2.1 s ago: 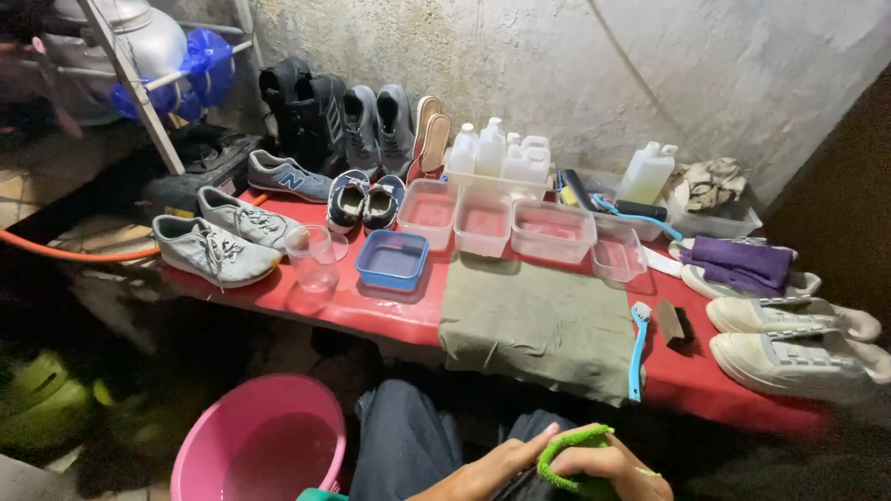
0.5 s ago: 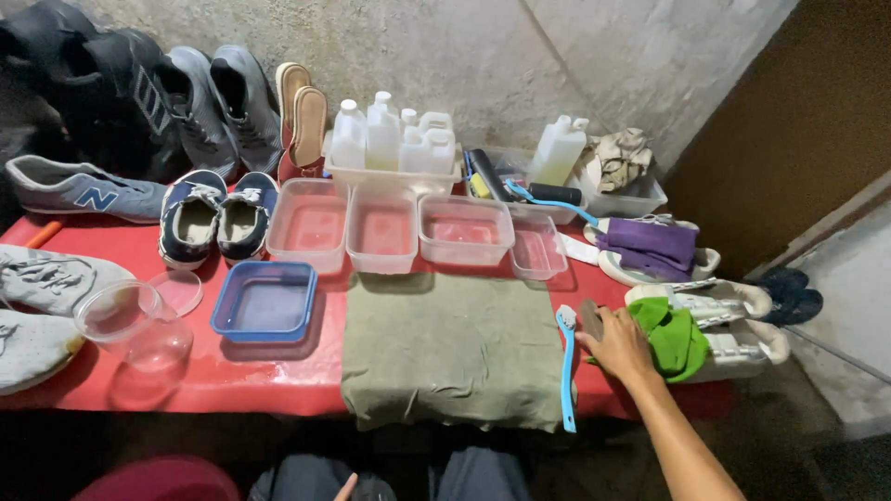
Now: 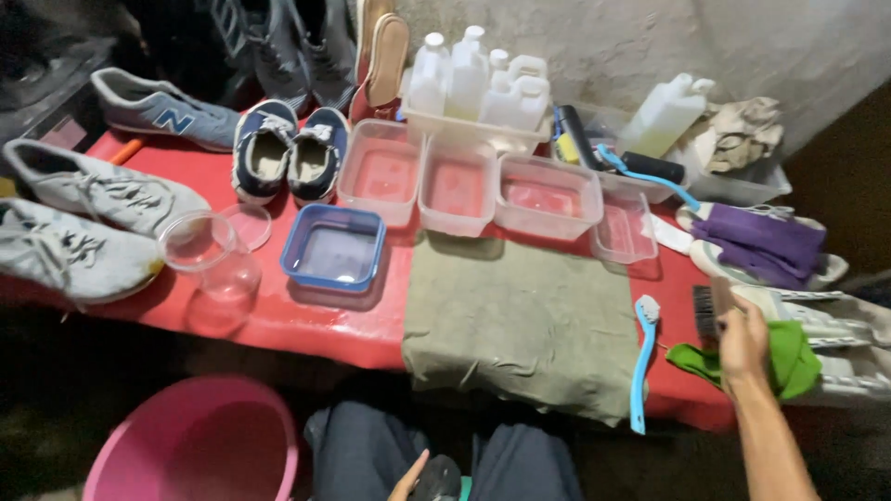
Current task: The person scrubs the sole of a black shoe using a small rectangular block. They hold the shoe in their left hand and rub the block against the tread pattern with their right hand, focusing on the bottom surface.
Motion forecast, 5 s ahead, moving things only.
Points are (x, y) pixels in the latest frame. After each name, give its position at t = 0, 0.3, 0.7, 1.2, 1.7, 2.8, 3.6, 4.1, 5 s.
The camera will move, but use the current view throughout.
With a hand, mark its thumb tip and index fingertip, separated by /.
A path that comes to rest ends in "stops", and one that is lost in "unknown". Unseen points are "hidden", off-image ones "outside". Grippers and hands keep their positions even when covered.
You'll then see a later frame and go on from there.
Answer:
wooden block brush: (713, 309) (681, 382) (680, 464) outside outside outside outside outside outside
sneaker with black treaded sole: (439, 482) (451, 488) outside outside outside outside outside outside outside
left hand: (434, 487)/(427, 449) outside/(429, 475) outside/(455, 497) outside outside outside outside outside outside
right hand: (726, 313)/(731, 294) (699, 376)/(681, 356) (689, 477)/(695, 440) outside outside outside outside outside outside

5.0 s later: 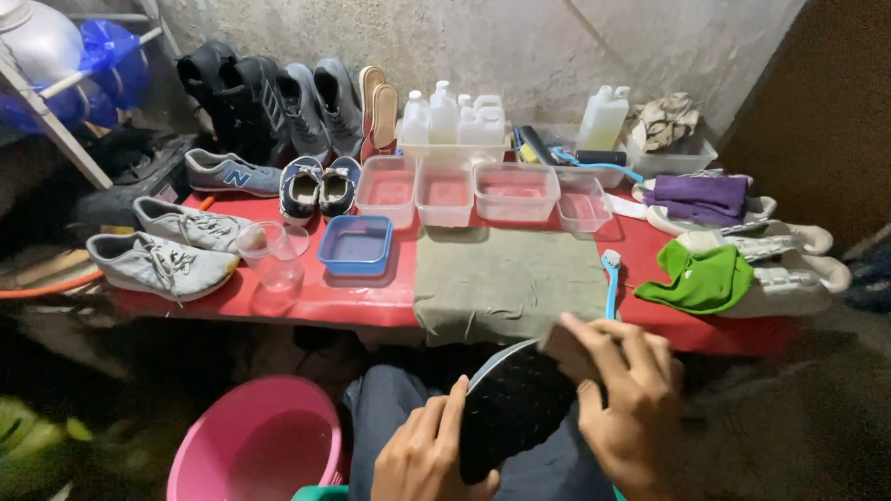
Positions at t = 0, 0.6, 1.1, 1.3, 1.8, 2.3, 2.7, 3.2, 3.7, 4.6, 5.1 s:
wooden block brush: (571, 351) (553, 375) (570, 360) (544, 393) (609, 343) (557, 357) (527, 377) (515, 402) (508, 406) (489, 438) (511, 413)
sneaker with black treaded sole: (512, 411) (481, 377) (484, 373) (476, 370) (478, 357) (467, 359) (448, 382) (448, 392) (450, 398) (436, 400) (456, 404)
left hand: (489, 471)/(463, 377) (477, 444)/(428, 355) (475, 436)/(427, 354) (470, 435)/(422, 352) (480, 421)/(408, 335) (459, 399)/(436, 354) (450, 397)/(429, 348) (439, 384)/(442, 361) (427, 378)/(453, 359) (405, 375)/(420, 373) (424, 370)/(439, 366)
right hand: (590, 378)/(566, 318) (568, 392)/(540, 346) (586, 369)/(564, 333) (556, 421)/(527, 367) (612, 375)/(631, 315) (575, 389)/(564, 334) (542, 391)/(527, 352) (517, 430)/(506, 376) (522, 412)/(499, 388) (473, 457)/(473, 440) (485, 427)/(498, 385)

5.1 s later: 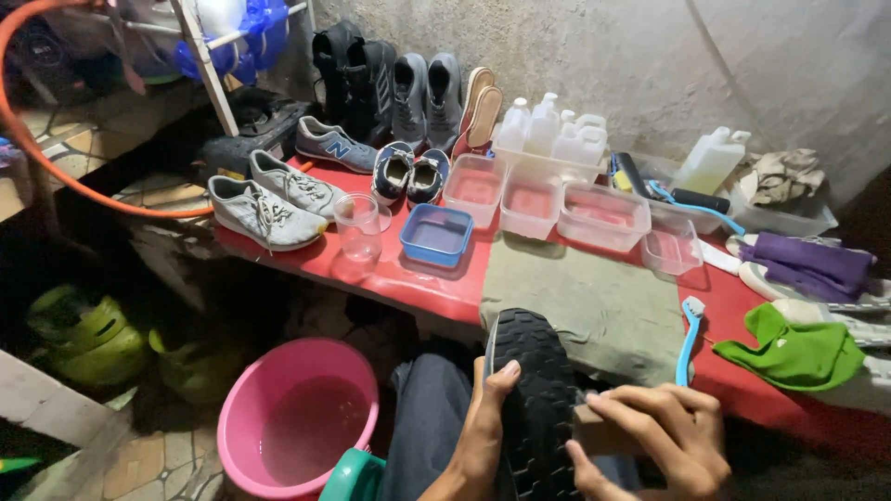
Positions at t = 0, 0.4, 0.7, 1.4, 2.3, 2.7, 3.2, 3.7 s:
wooden block brush: (601, 429) (569, 473) (540, 489) (589, 457) (580, 464) (576, 468) (559, 479) (609, 429)
sneaker with black treaded sole: (533, 406) (532, 407) (534, 414) (526, 425) (519, 412) (510, 415) (513, 415) (516, 419)
left hand: (510, 366)/(520, 366) (517, 441)/(516, 397) (529, 440)/(533, 399) (499, 385)/(501, 381) (491, 382)/(487, 377) (477, 377)/(484, 362) (481, 386)/(487, 375) (480, 378)/(490, 377)
right hand: (569, 435)/(594, 398) (582, 492)/(549, 463) (541, 481)/(535, 465) (559, 457)/(571, 426) outside/(503, 494) (547, 467)/(552, 434) (531, 481)/(534, 454) (584, 433)/(595, 399)

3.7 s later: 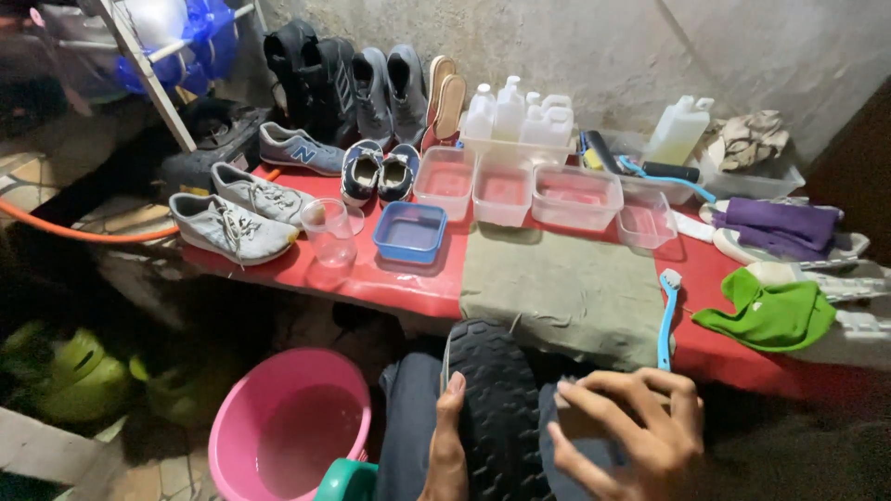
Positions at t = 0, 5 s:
wooden block brush: (578, 417) (597, 414)
sneaker with black treaded sole: (496, 413) (507, 461)
left hand: (454, 377)/(468, 373) outside/(481, 407)

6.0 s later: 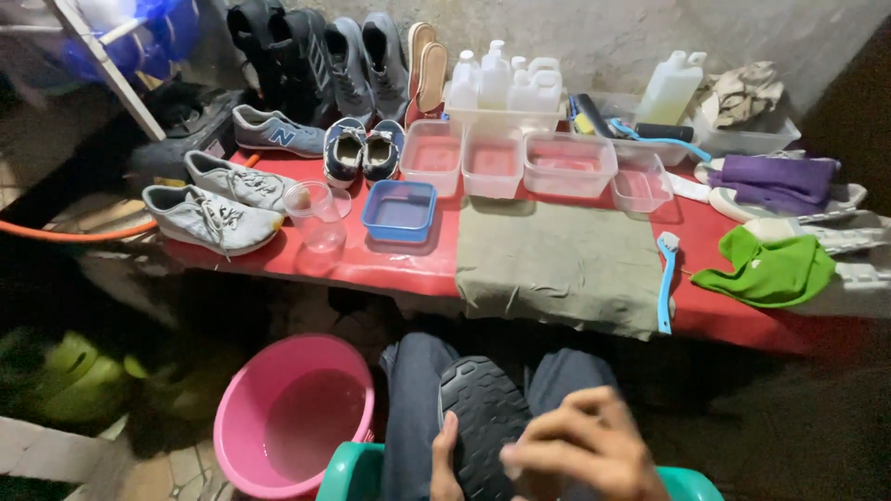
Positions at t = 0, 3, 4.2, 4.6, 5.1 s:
wooden block brush: (532, 476) (509, 471) (558, 417) (587, 422) (585, 448)
sneaker with black treaded sole: (487, 426) (484, 397) (478, 391) (477, 391) (487, 394)
left hand: (447, 408)/(513, 431) (443, 357)/(510, 357) (457, 399)/(446, 362) (396, 351)/(383, 327) (433, 348)/(461, 330)
right hand: (515, 492)/(506, 452) (497, 471)/(499, 450) (516, 431)/(520, 414) (547, 421)/(552, 386) (550, 458)/(558, 417)

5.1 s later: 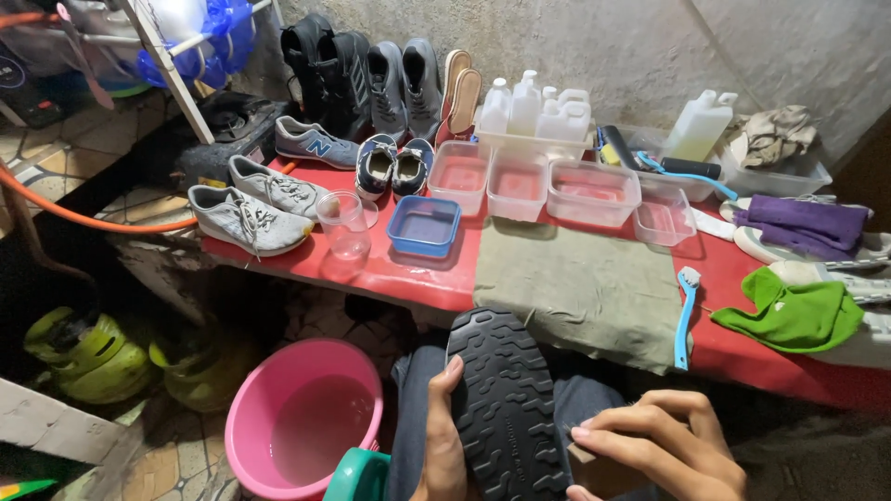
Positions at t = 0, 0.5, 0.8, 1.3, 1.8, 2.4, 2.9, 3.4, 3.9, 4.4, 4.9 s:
wooden block brush: (599, 468) (595, 453) (594, 445) (591, 432) (602, 442) (618, 455) (600, 466) (569, 412) (572, 410) (579, 430) (566, 462)
sneaker with black treaded sole: (504, 408) (484, 401) (475, 394) (469, 399) (465, 394) (467, 398) (463, 394) (461, 394) (451, 392) (476, 372) (491, 371)
left hand: (455, 359)/(482, 344) (435, 354)/(462, 339) (422, 349)/(454, 332) (407, 346)/(462, 334) (413, 340)/(469, 336) (402, 335)/(453, 326) (395, 332)/(450, 330) (387, 331)/(441, 324) (376, 339)/(419, 319) (464, 366)/(441, 321) (483, 373)/(477, 326)
right hand: (564, 475)/(574, 435) (555, 474)/(559, 438) (550, 468)/(554, 439) (546, 447)/(550, 421) outside/(508, 489) (579, 455)/(588, 413) (604, 483)/(565, 443) (596, 407)/(561, 377) (579, 415)/(596, 360) (543, 464)/(577, 370) (545, 449)/(548, 427)

